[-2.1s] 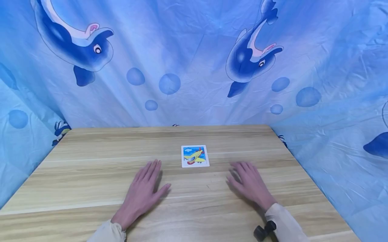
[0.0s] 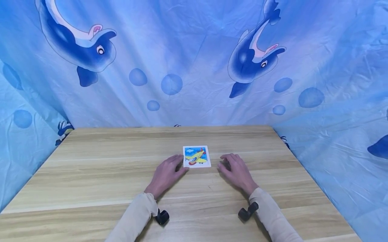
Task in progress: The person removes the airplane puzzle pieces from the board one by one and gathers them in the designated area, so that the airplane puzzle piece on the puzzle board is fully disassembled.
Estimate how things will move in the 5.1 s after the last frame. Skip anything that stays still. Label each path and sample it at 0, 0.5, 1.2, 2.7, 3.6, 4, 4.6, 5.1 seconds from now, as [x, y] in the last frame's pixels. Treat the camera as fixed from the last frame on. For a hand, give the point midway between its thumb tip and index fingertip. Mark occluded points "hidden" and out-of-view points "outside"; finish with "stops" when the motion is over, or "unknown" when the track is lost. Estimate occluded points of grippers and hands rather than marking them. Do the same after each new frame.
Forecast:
right hand: [216, 163] [216, 163] [212, 162] [189, 153] [183, 153] stops

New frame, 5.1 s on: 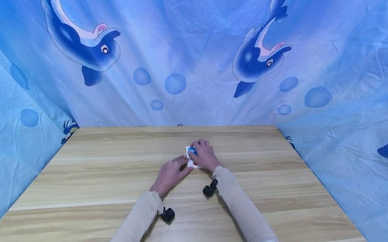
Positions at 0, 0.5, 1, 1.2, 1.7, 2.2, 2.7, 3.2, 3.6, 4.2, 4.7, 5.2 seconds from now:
blue puzzle piece with white cloud: [192, 151] [192, 151] [192, 150] [192, 150] [192, 150] [192, 150] [192, 150] [192, 149] [192, 150] [192, 150] [193, 148] [204, 147]
right hand: [186, 151] [186, 151] [186, 151] [186, 151] [185, 151] [185, 151] [185, 151] [186, 150] [187, 150] [188, 149] [190, 148] [202, 147]

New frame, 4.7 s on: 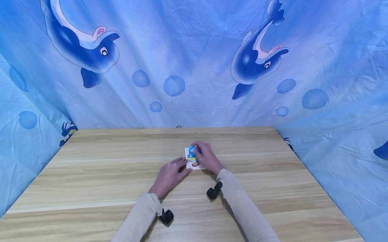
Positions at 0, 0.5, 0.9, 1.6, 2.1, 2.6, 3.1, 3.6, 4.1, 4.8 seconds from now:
blue puzzle piece with white cloud: [192, 149] [203, 149] [213, 149] [222, 150] stops
right hand: [189, 150] [200, 148] [211, 148] [220, 149] [221, 150] [221, 151] [220, 151] [219, 149] [209, 150] [196, 153]

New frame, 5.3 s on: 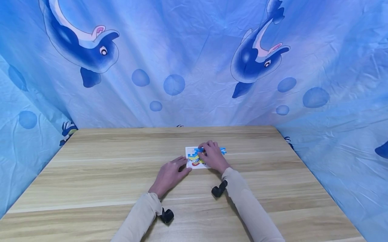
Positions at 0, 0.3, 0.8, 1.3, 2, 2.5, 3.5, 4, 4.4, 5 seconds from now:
blue sky edge puzzle piece: [198, 151] [199, 150] [199, 150] [199, 150] [199, 150] [199, 150] [198, 150] [201, 148] [207, 148] [220, 149]
right hand: [195, 152] [194, 151] [193, 152] [193, 152] [193, 151] [194, 151] [194, 151] [197, 150] [205, 150] [219, 150]

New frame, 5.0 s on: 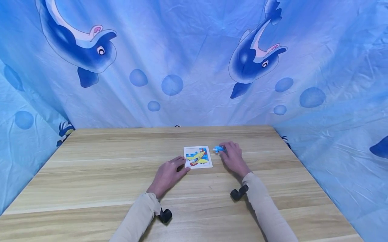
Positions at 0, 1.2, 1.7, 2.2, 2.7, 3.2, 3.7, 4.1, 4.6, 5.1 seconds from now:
blue sky edge puzzle piece: [218, 149] [233, 150] stops
right hand: [217, 150] [232, 150] [232, 150] [232, 151] [232, 149] [217, 150] [205, 151] stops

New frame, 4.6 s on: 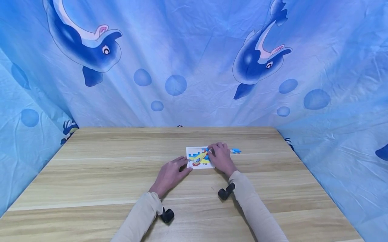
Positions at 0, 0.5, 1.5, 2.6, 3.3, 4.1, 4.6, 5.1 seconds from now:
puzzle piece with red airplane tail: [206, 151] [206, 151] [207, 149] [212, 149] [221, 150] [229, 150] [235, 151] [242, 152]
right hand: [205, 151] [205, 150] [203, 148] [210, 149] [219, 149] [228, 150] [235, 150] [242, 151]

